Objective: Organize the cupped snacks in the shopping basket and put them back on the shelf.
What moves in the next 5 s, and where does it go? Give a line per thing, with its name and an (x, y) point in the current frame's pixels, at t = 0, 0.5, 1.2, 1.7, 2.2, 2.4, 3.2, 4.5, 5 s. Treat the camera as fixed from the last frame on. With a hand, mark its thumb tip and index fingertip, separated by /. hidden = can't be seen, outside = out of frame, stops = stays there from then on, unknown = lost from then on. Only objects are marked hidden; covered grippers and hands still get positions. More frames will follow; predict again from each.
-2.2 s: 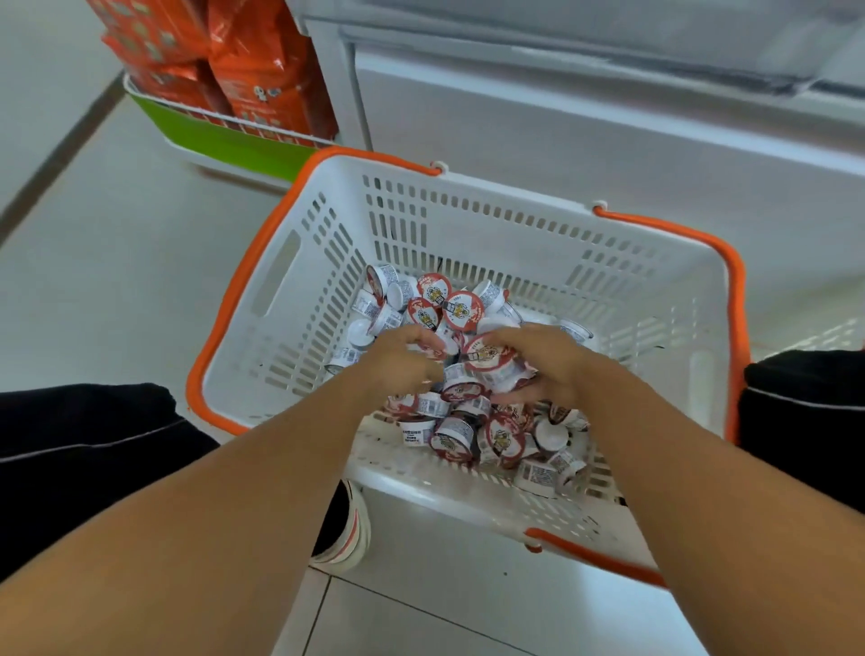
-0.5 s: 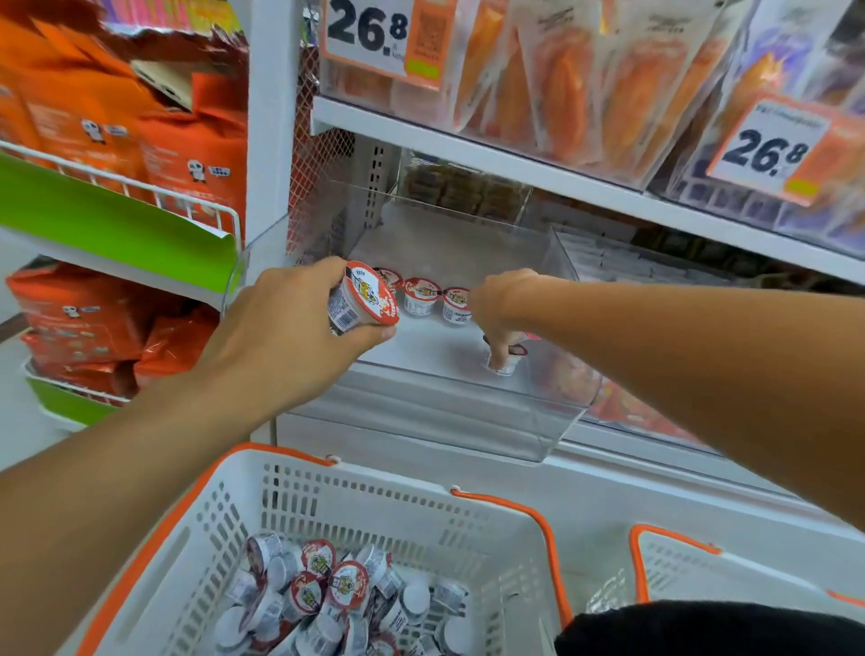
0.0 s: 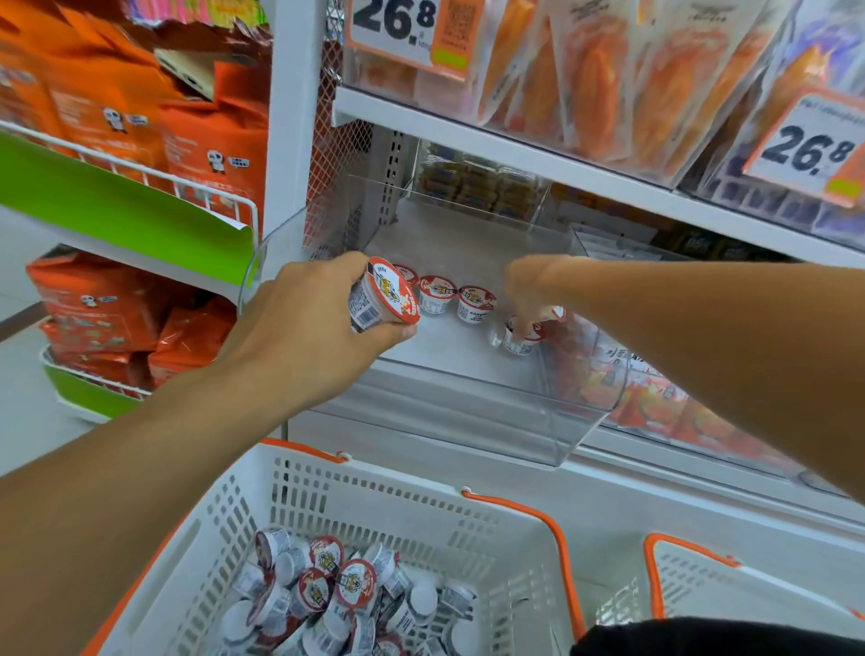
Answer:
white snack cup with red lid: (520, 338) (542, 310) (514, 315) stops
white snack cup with red lid: hidden hidden (428, 298) (340, 290) (346, 295) stops
white snack cup with red lid: (384, 296) (373, 288) (323, 263) (272, 272) (306, 268) (335, 259) (389, 306) stops
white snack cup with red lid: hidden hidden hidden hidden hidden hidden (316, 302) (447, 333) (430, 315)
left hand: (422, 323)/(387, 282) (408, 313)/(376, 280) (363, 285)/(330, 253) (314, 284)/(272, 266) (345, 286)/(300, 269) (373, 276)/(331, 252) (337, 315)/(314, 253) (390, 346)/(373, 327) (388, 347)/(370, 312)
right hand: (505, 343)/(527, 312) (514, 330)/(525, 295) (380, 271)/(402, 287) (337, 297)/(348, 301) (374, 280)/(375, 286) (339, 226)/(330, 267) (393, 300)/(408, 301) (445, 326)/(457, 332) (431, 316)/(444, 315)

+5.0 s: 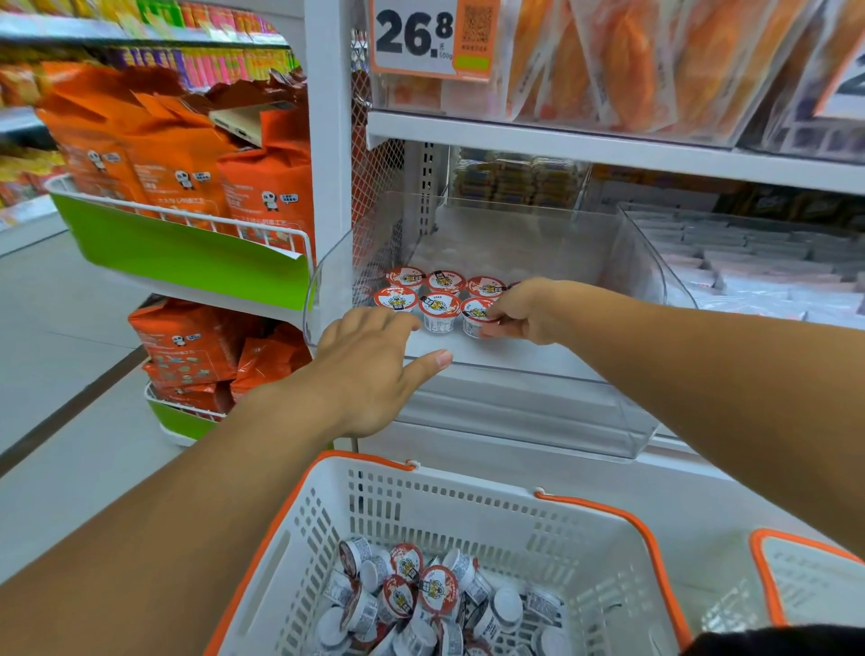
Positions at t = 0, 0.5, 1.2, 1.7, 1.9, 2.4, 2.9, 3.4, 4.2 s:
white snack cup with red lid: (480, 317) (521, 327) stops
white snack cup with red lid: hidden hidden hidden hidden hidden hidden hidden (516, 511) (528, 315)
white snack cup with red lid: hidden hidden hidden hidden hidden hidden hidden (561, 585) (576, 341)
white snack cup with red lid: hidden hidden hidden hidden hidden hidden hidden (441, 547) (432, 312)
white snack cup with red lid: hidden hidden hidden hidden hidden hidden hidden (421, 591) (450, 329)
left hand: (443, 352)/(422, 320) (407, 600)/(387, 587) (423, 648)/(352, 589) (413, 589)/(368, 574) (404, 607)/(390, 600) (459, 611)/(417, 628) outside (450, 506)/(443, 542) (466, 317)/(428, 310)
right hand: (481, 318)/(495, 315) outside/(472, 640) outside/(500, 622) outside/(466, 617) outside/(472, 646) outside/(474, 643) outside/(508, 649) (486, 524)/(510, 542) (522, 340)/(541, 329)

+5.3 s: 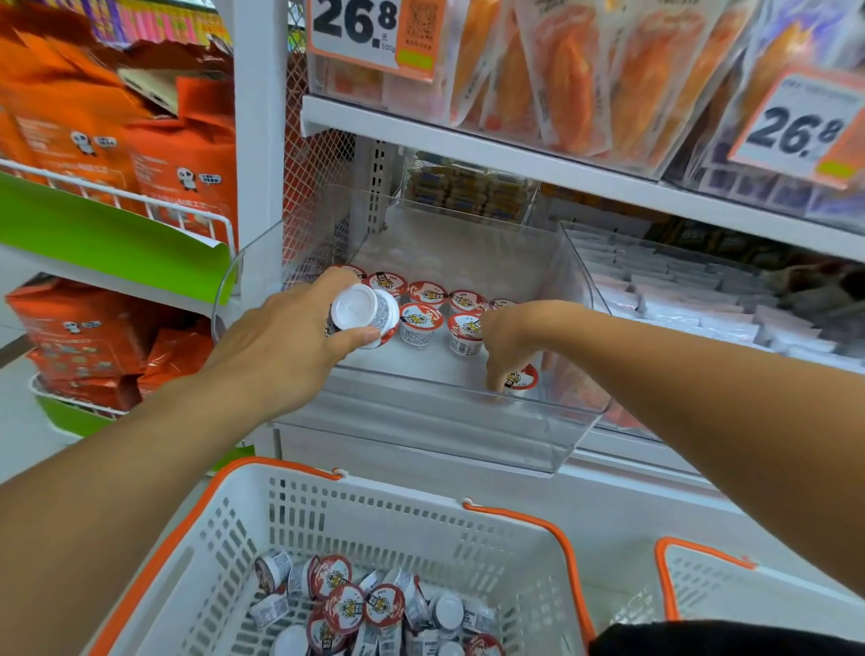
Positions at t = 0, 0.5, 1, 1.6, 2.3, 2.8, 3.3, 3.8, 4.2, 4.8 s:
white snack cup with red lid: hidden (506, 343) (505, 344) (463, 336) stops
white snack cup with red lid: (519, 377) hidden hidden hidden hidden hidden (505, 350) stops
white snack cup with red lid: (357, 308) (357, 307) (357, 306) (353, 294) (342, 322) (301, 329) (320, 335) stops
white snack cup with red lid: (380, 317) (380, 315) (381, 316) (379, 297) (248, 241) (252, 232) (326, 275) (367, 342) stops
left hand: (376, 324)/(365, 293) (376, 324)/(364, 287) (375, 323)/(364, 288) (376, 311)/(364, 277) (323, 223)/(260, 208) (286, 245)/(253, 209) (349, 305)/(344, 266) (330, 330)/(298, 362) (320, 314)/(312, 328) outside
right hand: (485, 388)/(497, 354) (500, 355)/(518, 316) (504, 366)/(502, 322) (490, 338)/(485, 304) (339, 342)/(338, 311) (314, 356)/(328, 339) (345, 278)/(330, 273) (382, 344)/(385, 348) (389, 290)/(401, 294) outside

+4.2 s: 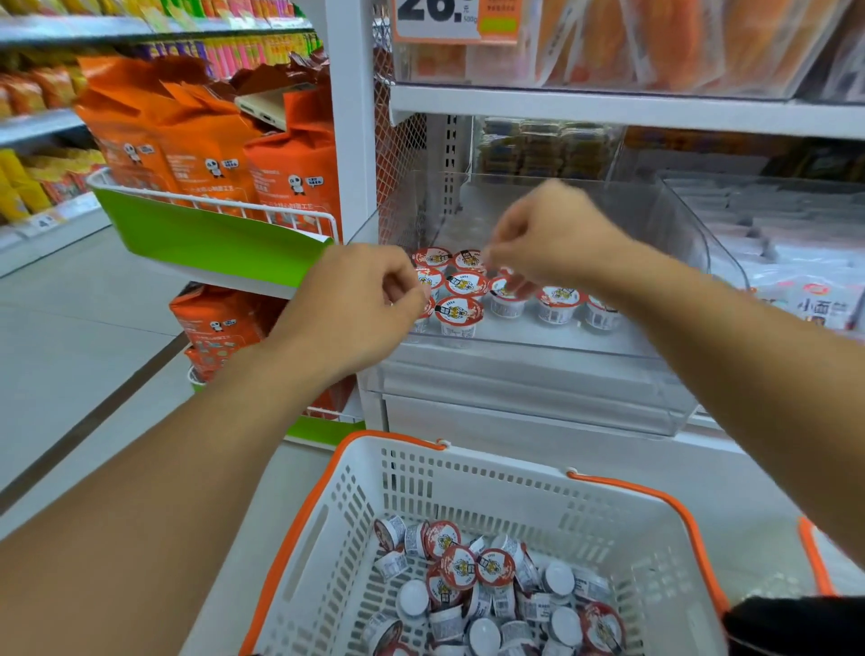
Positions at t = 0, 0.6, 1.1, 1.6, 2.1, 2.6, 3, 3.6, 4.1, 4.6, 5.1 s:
white snack cup with red lid: hidden hidden hidden (536, 569) (601, 281) (520, 322) (513, 319) (520, 317) stops
white snack cup with red lid: hidden hidden hidden (536, 541) (600, 279) (540, 316) (540, 333) (564, 338) (559, 330) (562, 323) (578, 322)
white snack cup with red lid: hidden hidden hidden (474, 558) (471, 274) (423, 252) (425, 256) (425, 253) (433, 255) (437, 253) (485, 263)
white snack cup with red lid: hidden hidden hidden (466, 608) (473, 308) (418, 288) (422, 290) (421, 290) (430, 291) (434, 290) (496, 305)
left hand: (425, 288)/(419, 302) outside/(392, 604) outside/(418, 653) (488, 599)/(496, 561) (515, 339)/(497, 264) (453, 311)/(447, 244) (454, 315)/(448, 244) (458, 313)/(448, 240) (465, 314)/(454, 238) (474, 316)/(462, 237) (520, 338)/(471, 210)
right hand: (484, 260)/(496, 264) outside/(505, 617) outside/(486, 654) (504, 539)/(505, 537) (547, 263)/(533, 264) (508, 316)/(527, 312) (504, 347)/(534, 321) (574, 339)/(572, 344) (560, 353)/(574, 318) (549, 336)/(576, 312) (495, 274)/(475, 268)

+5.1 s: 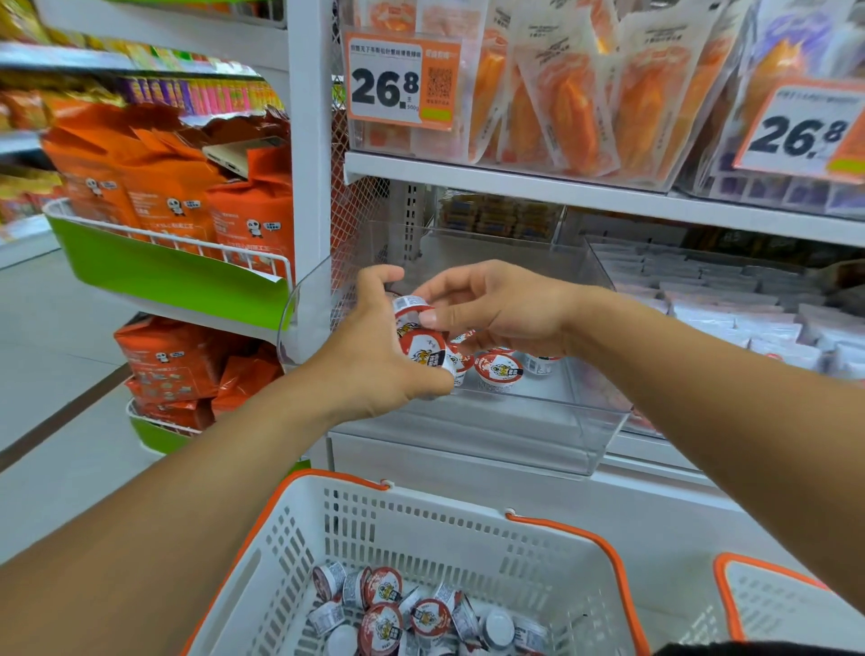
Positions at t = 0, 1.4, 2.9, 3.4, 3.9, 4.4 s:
white snack cup with red lid: (412, 314) hidden (546, 384) stops
white snack cup with red lid: (426, 350) (398, 341) (343, 376) stops
left hand: (447, 382)/(408, 265) (425, 370)/(413, 308) (316, 357)/(315, 337) (337, 379)/(325, 378) outside/(328, 633) outside/(395, 638)
right hand: (424, 323)/(411, 316) (545, 396)/(558, 360) (352, 380)/(334, 365) (388, 330)/(375, 322) outside/(434, 619) outside/(407, 638)

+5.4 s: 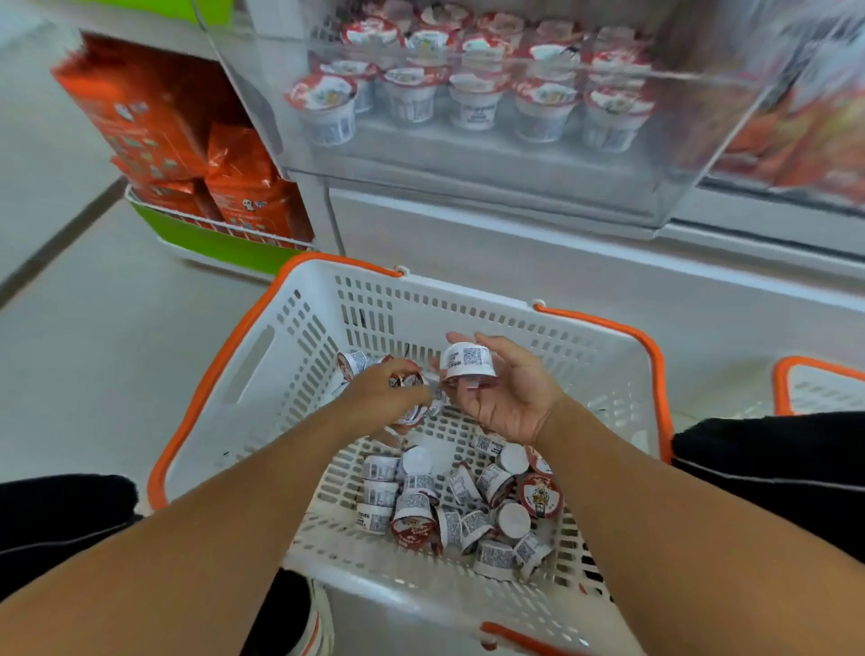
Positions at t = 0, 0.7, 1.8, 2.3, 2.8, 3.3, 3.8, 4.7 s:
white snack cup with red lid: (469, 380) hidden outside (374, 31) (393, 37) (372, 50) (360, 46) (360, 46)
white snack cup with red lid: (466, 361) (544, 151) outside (415, 14) (435, 22) (409, 38) (372, 13) (363, 39)
white snack cup with red lid: (411, 398) (393, 200) outside outside outside outside outside outside
left hand: (433, 395)/(423, 374) (428, 279)/(478, 43) outside outside outside outside (262, 2)/outside outside
right hand: (463, 337)/(440, 342) (406, 89)/(455, 134) outside (401, 84)/(391, 28) (449, 102)/(405, 31) (432, 111)/(392, 57) (417, 90)/(343, 35) (411, 118)/(320, 51)

